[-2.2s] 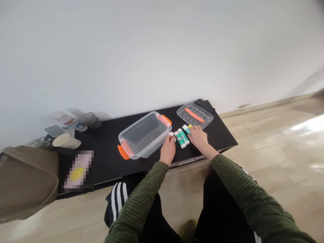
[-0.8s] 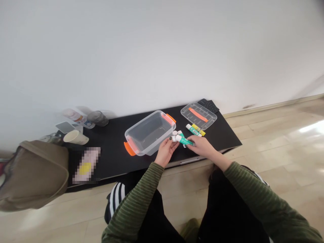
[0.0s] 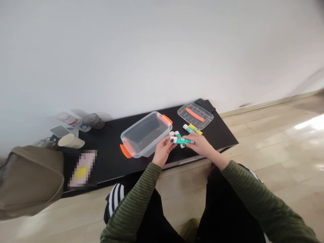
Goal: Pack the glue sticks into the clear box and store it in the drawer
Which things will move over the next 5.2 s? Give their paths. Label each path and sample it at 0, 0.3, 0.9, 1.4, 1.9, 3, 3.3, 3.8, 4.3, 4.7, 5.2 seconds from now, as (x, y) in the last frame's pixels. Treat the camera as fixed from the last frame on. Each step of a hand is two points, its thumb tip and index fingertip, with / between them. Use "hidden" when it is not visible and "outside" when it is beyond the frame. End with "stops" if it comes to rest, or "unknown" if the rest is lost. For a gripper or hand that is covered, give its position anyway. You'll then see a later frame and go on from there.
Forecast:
green and white glue stick: (180, 137) (180, 137) (180, 137) (180, 137) (182, 138) (175, 142) (178, 143) (178, 142) (178, 143) (178, 145) (178, 136)
green and white glue stick: (184, 141) (182, 142) (185, 134) (186, 133) (185, 135) stops
white glue stick cap: (174, 140) (174, 138) (180, 130) (182, 130) hidden hidden hidden hidden hidden hidden hidden
white glue stick cap: (172, 134) (172, 134) (172, 134) (173, 136) (173, 139) (168, 139) (169, 139) (170, 140) (171, 140) (172, 141) hidden
left hand: (173, 140)/(174, 137) (174, 138)/(175, 135) (171, 135)/(172, 132) (173, 139)/(175, 134) (173, 141)/(174, 138) (167, 140)/(168, 139) (168, 139)/(167, 140) (170, 140)/(171, 139) (172, 141)/(172, 138) (173, 142)/(174, 139) (134, 138)/(125, 131)
right hand: (186, 143)/(182, 138) (185, 145)/(181, 141) (188, 136)/(188, 134) (188, 137)/(190, 135) (182, 138)/(185, 137) (179, 146)/(180, 144) (182, 145)/(180, 140) (183, 144)/(179, 139) (183, 147)/(180, 141) (182, 151)/(180, 149) (180, 142)/(182, 144)

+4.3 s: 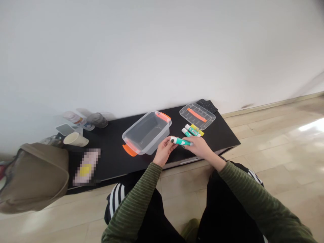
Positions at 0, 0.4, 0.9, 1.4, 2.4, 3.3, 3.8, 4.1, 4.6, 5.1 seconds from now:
clear plastic box with orange latches: (147, 134) (147, 134) (147, 134) (159, 138) (164, 137) (161, 137) (162, 137) (162, 138) (166, 138) (166, 139)
green and white glue stick: (181, 142) (180, 144) (179, 136) (165, 128) hidden (145, 155) stops
green and white glue stick: (187, 134) (187, 134) (187, 134) (187, 134) (187, 134) (186, 137) (188, 118) (164, 126) (159, 141) (157, 147)
left hand: (174, 141)/(175, 138) (175, 141)/(176, 138) (137, 136)/(129, 130) (143, 142)/(137, 133) (145, 141)/(140, 131) (142, 140)/(136, 132) (142, 141)/(138, 132) (144, 141)/(140, 131) (146, 143)/(141, 131) (146, 143)/(141, 132)
right hand: (185, 146)/(182, 141) (184, 150)/(182, 149) (182, 141)/(184, 144) (173, 132)/(173, 129) unknown

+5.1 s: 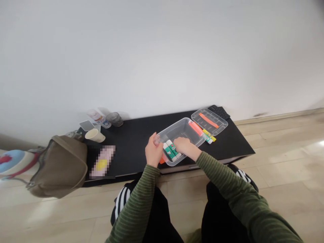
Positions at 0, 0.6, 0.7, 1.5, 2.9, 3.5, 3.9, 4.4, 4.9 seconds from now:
clear plastic box with orange latches: (179, 141) (178, 141) (178, 140) (178, 141) (185, 145) (183, 144) (182, 144) (182, 144) (186, 144)
green and white glue stick: (208, 138) (208, 138) (208, 138) (206, 131) (180, 147) (184, 148) stops
yellow glue stick: (210, 136) (210, 136) (210, 136) (210, 136) (210, 136) (210, 136) (210, 133) (212, 122) (193, 131)
left hand: (160, 144)/(156, 133) (159, 143)/(155, 133) (159, 143)/(155, 133) (159, 143)/(155, 133) (164, 147)/(160, 134) (163, 146)/(159, 135) (163, 145)/(159, 134) (163, 145)/(160, 134) (166, 144)/(163, 132)
right hand: (178, 147)/(176, 146) (208, 127)/(207, 128) (206, 135)/(206, 133) (203, 134)/(207, 135) (183, 152)/(182, 149) (208, 125)/(205, 124) (210, 136)/(209, 134) (210, 129)/(212, 129) (193, 138)/(195, 137)

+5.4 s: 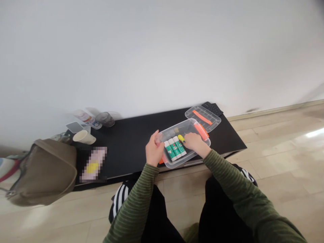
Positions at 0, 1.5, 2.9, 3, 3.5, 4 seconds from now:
clear lid with orange handle: (202, 118) (199, 112) (181, 136) stops
yellow glue stick: (182, 139) (191, 142) stops
left hand: (161, 144)/(158, 131) (158, 134)/(157, 131) (161, 135)/(162, 134) (161, 136)/(161, 133) (160, 138)/(161, 137) (163, 142)/(163, 139)
right hand: (185, 142)/(186, 141) (209, 118)/(208, 115) (191, 117)/(193, 122) (192, 117)/(193, 123) (196, 120)/(196, 121) (195, 130)/(196, 129)

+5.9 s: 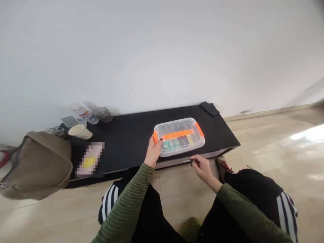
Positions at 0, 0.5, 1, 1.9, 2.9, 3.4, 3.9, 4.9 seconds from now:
clear plastic box with orange latches: (179, 140) (179, 142) (178, 141) (199, 203) (181, 190) (180, 184) stops
clear lid with orange handle: (179, 134) (178, 135) (178, 134) (186, 178) (178, 177) (175, 166) stops
white drawer with metal handle: (189, 161) (190, 160) (193, 169) (202, 198) (202, 198) (197, 197) (194, 176) (192, 161)
left hand: (162, 139)/(158, 133) (161, 138)/(159, 133) (161, 138)/(158, 133) (160, 180)/(154, 169) (167, 182)/(165, 176) (180, 200)/(181, 207) (176, 179)/(177, 185) (166, 178)/(161, 152)

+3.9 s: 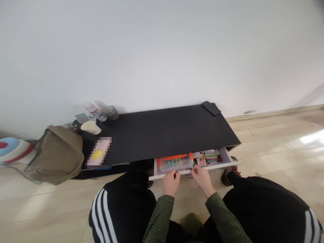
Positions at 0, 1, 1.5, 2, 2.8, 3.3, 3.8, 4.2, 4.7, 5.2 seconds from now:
clear plastic box with orange latches: (175, 164) (175, 164) (175, 164) (175, 164) (175, 164) (176, 189) (222, 185) (192, 136) (179, 125) (178, 126)
clear lid with orange handle: (175, 159) (175, 159) (175, 159) (175, 159) (175, 159) (176, 178) (209, 164) (188, 133) (177, 126) (179, 126)
white drawer with metal handle: (193, 171) (191, 157) (191, 157) (192, 166) (193, 182) (201, 197) (191, 182) (191, 157) stops
left hand: (176, 174)/(178, 179) (166, 169)/(162, 146) (175, 161)/(174, 151) (175, 168)/(169, 154) (187, 194)/(192, 191) (198, 216)/(198, 213) (193, 191)/(193, 190) (159, 147)/(163, 148) (159, 125)/(160, 131) (157, 127)/(158, 133)

